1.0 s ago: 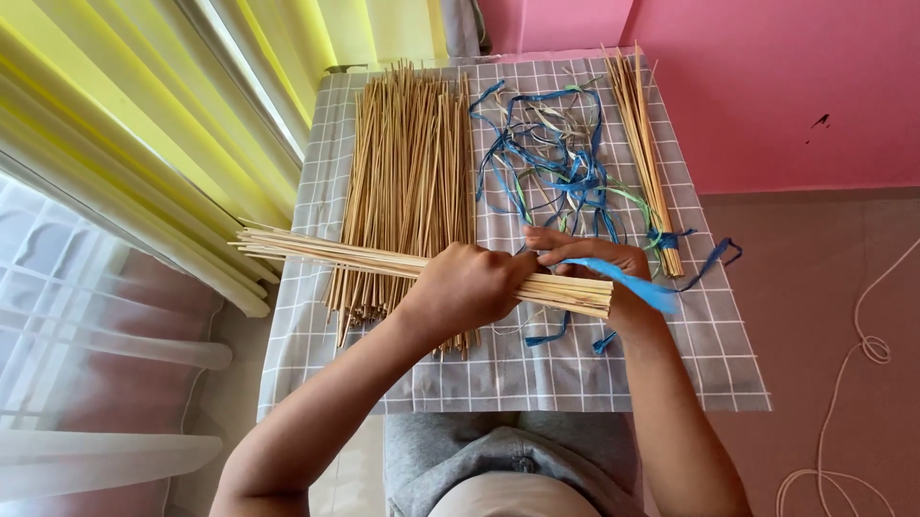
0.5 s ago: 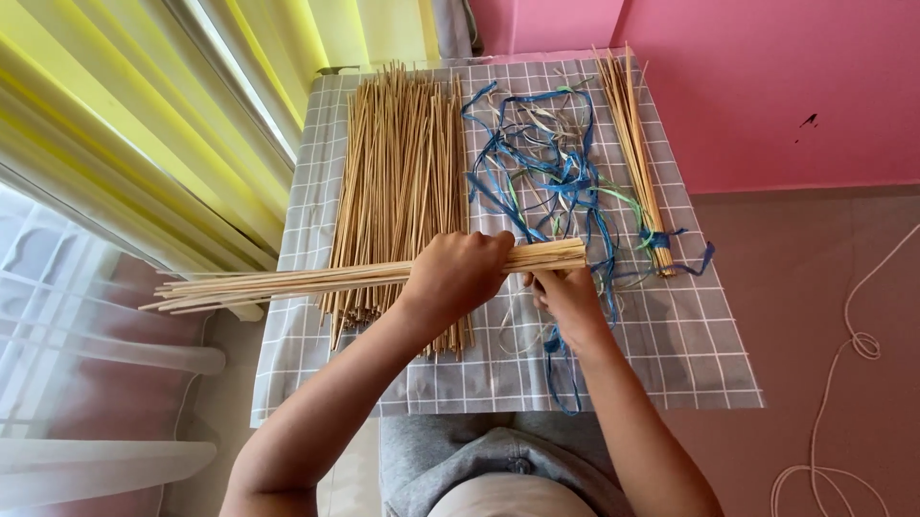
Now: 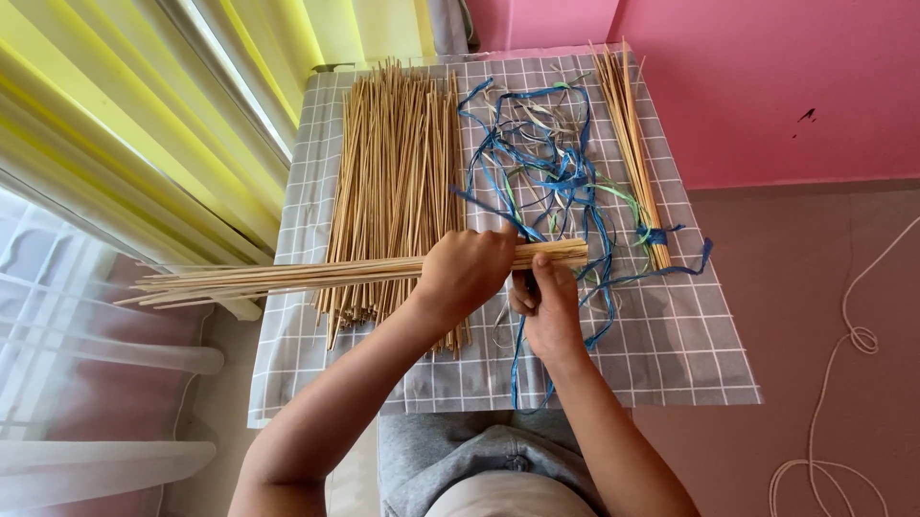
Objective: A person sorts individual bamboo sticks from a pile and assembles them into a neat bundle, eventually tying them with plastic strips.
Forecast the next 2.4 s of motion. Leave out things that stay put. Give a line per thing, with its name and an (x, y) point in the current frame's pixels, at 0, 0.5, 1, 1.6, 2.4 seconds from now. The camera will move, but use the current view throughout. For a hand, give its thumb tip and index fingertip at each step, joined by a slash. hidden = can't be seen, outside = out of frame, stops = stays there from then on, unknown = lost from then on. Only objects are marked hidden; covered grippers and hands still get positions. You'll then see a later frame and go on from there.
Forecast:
thick bundle of bamboo sticks: (367, 271) (377, 273) (387, 271) (422, 267) (434, 273)
blue plastic strip: (528, 280) (534, 274) (546, 274) (559, 271) (565, 269)
left hand: (495, 250)/(500, 245) (508, 256)/(510, 256) (521, 275)/(521, 263) (542, 256)/(551, 244) (564, 278)/(554, 256)
right hand: (537, 254)/(514, 254) (542, 249)/(534, 264) (548, 249)/(548, 259) (575, 235)/(578, 240) (584, 239)/(581, 237)

